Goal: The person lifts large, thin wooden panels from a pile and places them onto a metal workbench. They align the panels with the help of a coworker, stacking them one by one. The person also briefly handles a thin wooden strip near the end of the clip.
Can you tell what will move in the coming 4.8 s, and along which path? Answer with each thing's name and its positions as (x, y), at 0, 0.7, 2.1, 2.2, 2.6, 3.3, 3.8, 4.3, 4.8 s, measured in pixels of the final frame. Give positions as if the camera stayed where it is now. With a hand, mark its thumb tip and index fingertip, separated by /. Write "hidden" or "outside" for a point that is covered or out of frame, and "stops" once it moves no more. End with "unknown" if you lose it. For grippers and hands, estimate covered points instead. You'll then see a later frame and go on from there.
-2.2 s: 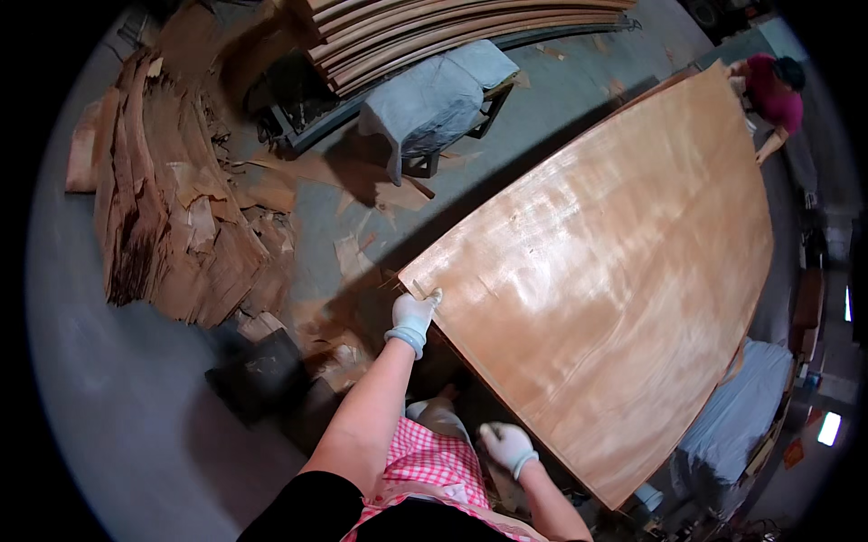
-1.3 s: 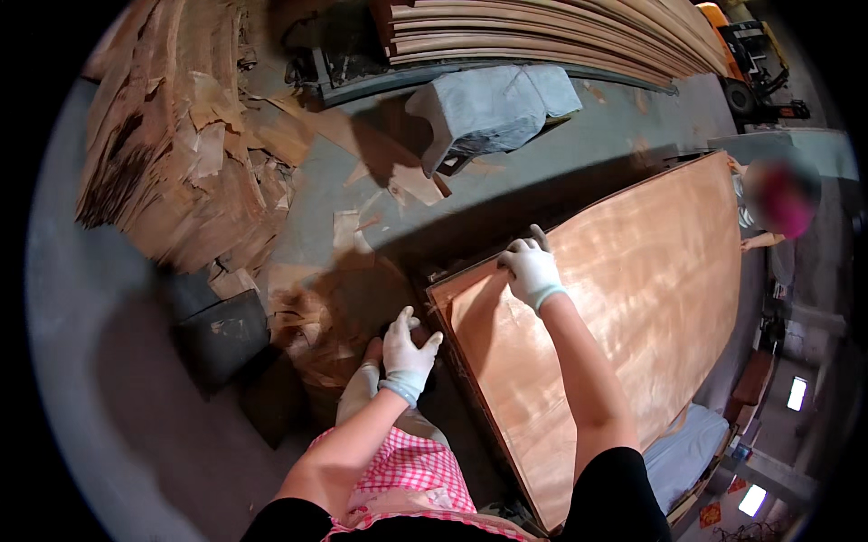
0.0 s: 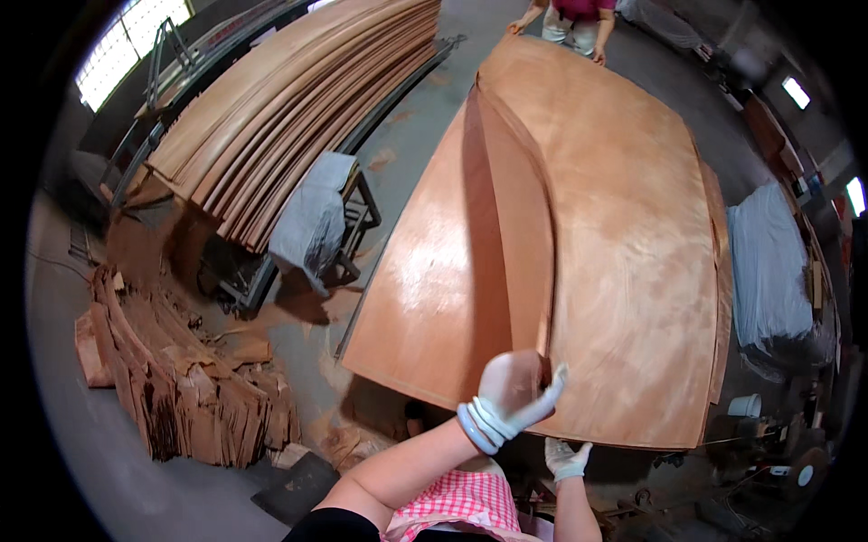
bunch of large thin wooden veneer sheets: (610, 230) (646, 229) (650, 231) (650, 232) (608, 257) (616, 238) (649, 246) (556, 232) (550, 245)
left hand: (562, 373)/(547, 375) (593, 394)/(589, 384) (600, 407)/(597, 385) (594, 407)/(596, 391) (420, 337)/(442, 317) (389, 333)/(393, 323) (385, 305)/(407, 284) (405, 376)/(399, 382) (409, 370)/(405, 379)
right hand: (590, 441)/(562, 432) (571, 427)/(561, 422) (570, 428)/(553, 428) (567, 430)/(545, 437) (616, 449)/(597, 433) (635, 425)/(630, 426) (718, 394)/(710, 398) (653, 422)/(643, 424) (659, 425)/(651, 428)

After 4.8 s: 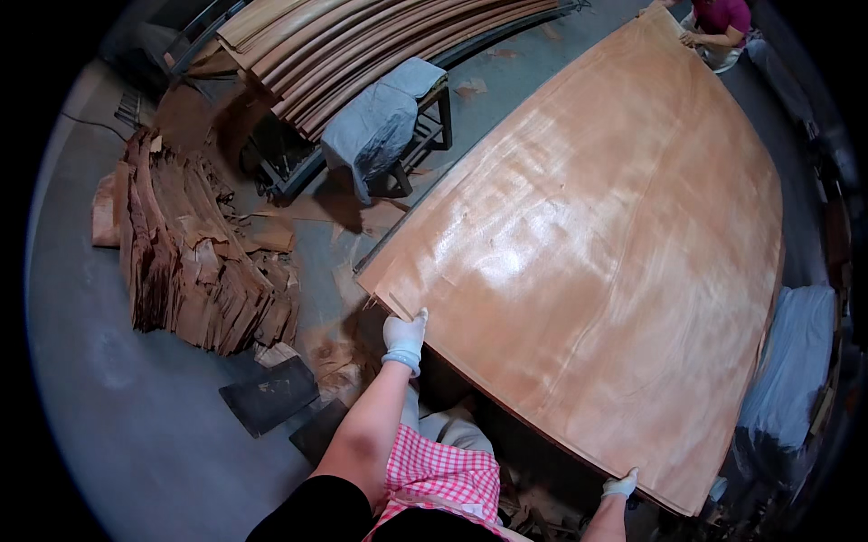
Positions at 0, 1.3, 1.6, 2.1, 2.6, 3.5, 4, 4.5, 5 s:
bunch of large thin wooden veneer sheets: (617, 237) (591, 225) (577, 206) (552, 196) (563, 201) (597, 223) (579, 215) (549, 200) (515, 196)
left hand: (425, 311)/(417, 319) (399, 302)/(391, 319) (409, 304)/(403, 320) (415, 308)/(407, 316) (425, 302)/(417, 300) (394, 271)/(389, 286) (404, 290)/(399, 294) (396, 304)/(376, 307) (389, 332)/(371, 326)
right hand: (639, 465)/(630, 464) (607, 444)/(610, 446) (465, 270)/(447, 239) (419, 243)/(413, 242) (433, 252)/(417, 234) (499, 416)/(517, 413) (510, 419)/(527, 422) (436, 347)/(443, 345) (404, 249)/(394, 246)

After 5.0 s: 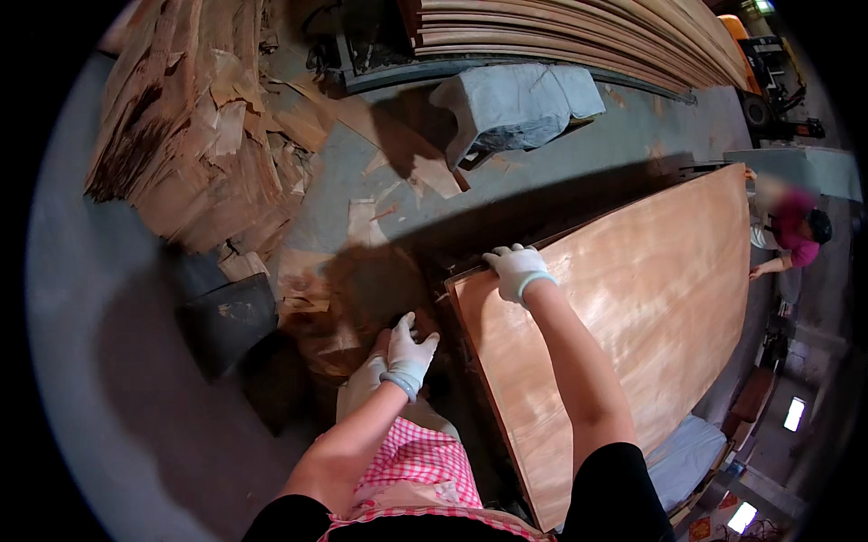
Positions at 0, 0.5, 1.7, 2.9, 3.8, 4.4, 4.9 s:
bunch of large thin wooden veneer sheets: (635, 312) (645, 317) (686, 352) (608, 399) (610, 404) (614, 418) (609, 422)
left hand: (436, 335)/(412, 314) (484, 346)/(445, 297) (510, 377)/(518, 349) (443, 245)/(434, 255) (484, 289)/(475, 297) (501, 318)/(490, 323) (504, 327)/(493, 330)
right hand: (506, 273)/(490, 258) (514, 284)/(509, 283) (590, 373)/(582, 369) (519, 485)/(510, 483) (515, 489)/(514, 484) (534, 505)/(527, 498) (536, 499)/(522, 501)

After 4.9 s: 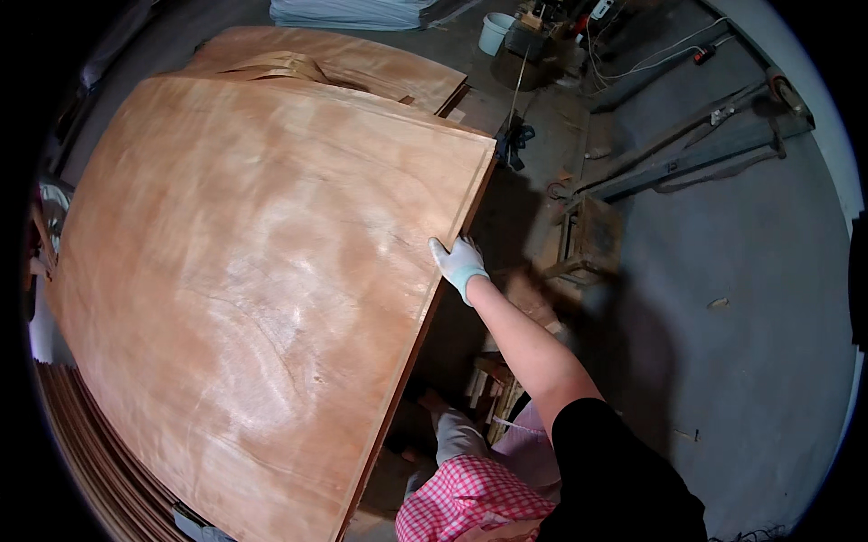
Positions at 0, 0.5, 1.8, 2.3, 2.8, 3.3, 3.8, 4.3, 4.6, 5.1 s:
bunch of large thin wooden veneer sheets: (251, 264) (257, 269) (236, 265) (242, 290) (187, 371) (179, 448) (194, 508) (200, 538) (194, 529) (174, 438)
left hand: (301, 482)/(312, 474) (300, 478)/(312, 470) (308, 494)/(318, 484) outside/(313, 530) outside outside outside outside outside (308, 539)/outside
right hand: (432, 240)/(456, 236) (438, 220)/(459, 218) (450, 231)/(461, 239) (465, 226)/(465, 233) (401, 344)/(398, 323) (330, 502)/(307, 493) outside outside outside (355, 477)/(344, 478)

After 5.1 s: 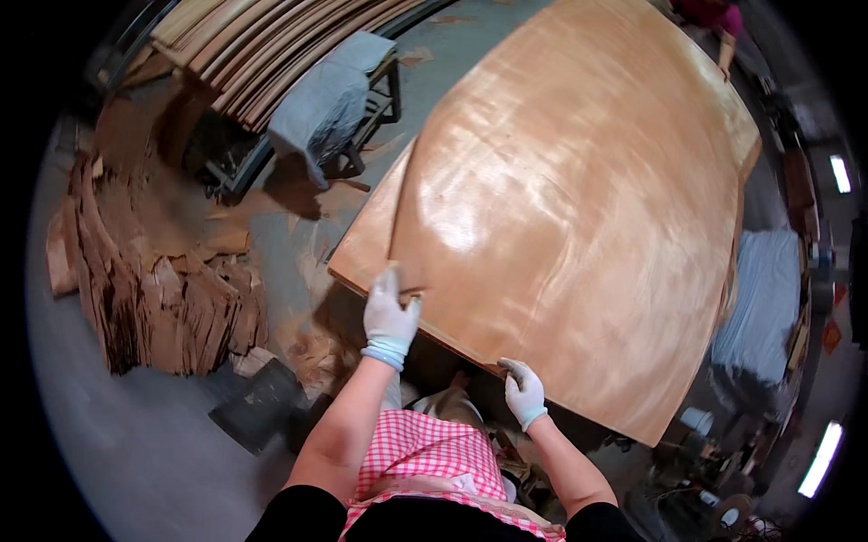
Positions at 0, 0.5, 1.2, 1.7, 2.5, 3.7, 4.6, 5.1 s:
bunch of large thin wooden veneer sheets: (583, 196) (570, 220) (573, 196) (549, 182) (558, 202) (561, 198) (538, 188) (507, 176)
left hand: (411, 293)/(393, 273) (342, 269)/(347, 279) (343, 275)/(327, 282) (371, 270)/(366, 259) (389, 291)/(387, 303) (388, 287)/(388, 303) (392, 288)/(373, 284) (406, 300)/(392, 280)
right hand: (508, 376)/(502, 362) (587, 411)/(562, 387) (578, 400)/(561, 406) (499, 353)/(476, 363) (529, 364)/(493, 359) (554, 375)/(545, 369) (495, 348)/(489, 366) (341, 253)/(341, 213)

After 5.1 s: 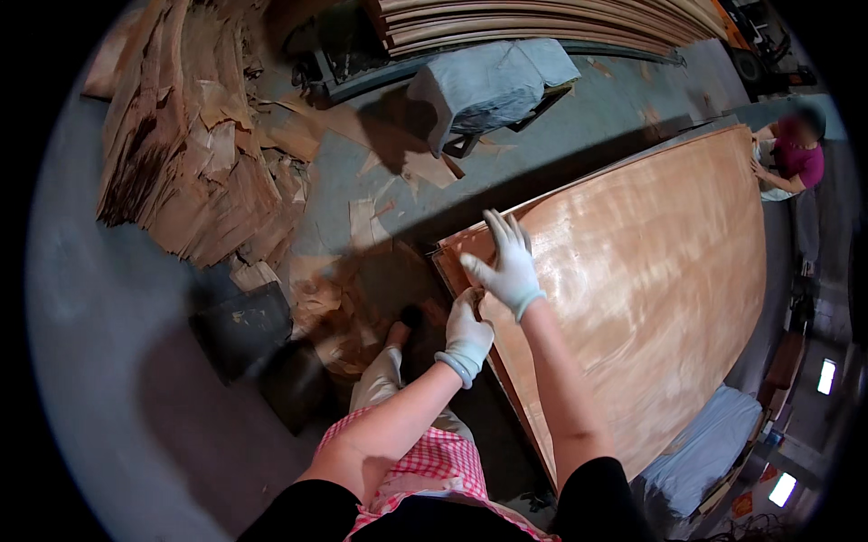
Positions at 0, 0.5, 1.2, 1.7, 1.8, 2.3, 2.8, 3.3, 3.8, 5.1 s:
bunch of large thin wooden veneer sheets: (644, 285) (632, 283) (667, 297) (657, 314) (656, 316) (644, 348) (662, 330) (620, 342) (616, 323) (642, 288)
left hand: (485, 318)/(482, 294) (469, 318)/(439, 288) (522, 343)/(515, 313) (516, 319)/(497, 303) (522, 317)/(500, 322) (560, 302)/(555, 282) (456, 252)/(452, 249) (450, 263)/(442, 263) (452, 272)/(438, 271) (461, 277)/(426, 252)
right hand: (474, 252)/(494, 215) (484, 219)/(485, 219) (569, 263)/(554, 253) (607, 349)/(608, 327) (548, 390)/(545, 373) (543, 483)/(547, 464) (558, 483)/(554, 469) (555, 479)/(546, 477) (556, 478)/(545, 475) (530, 289)/(526, 257)

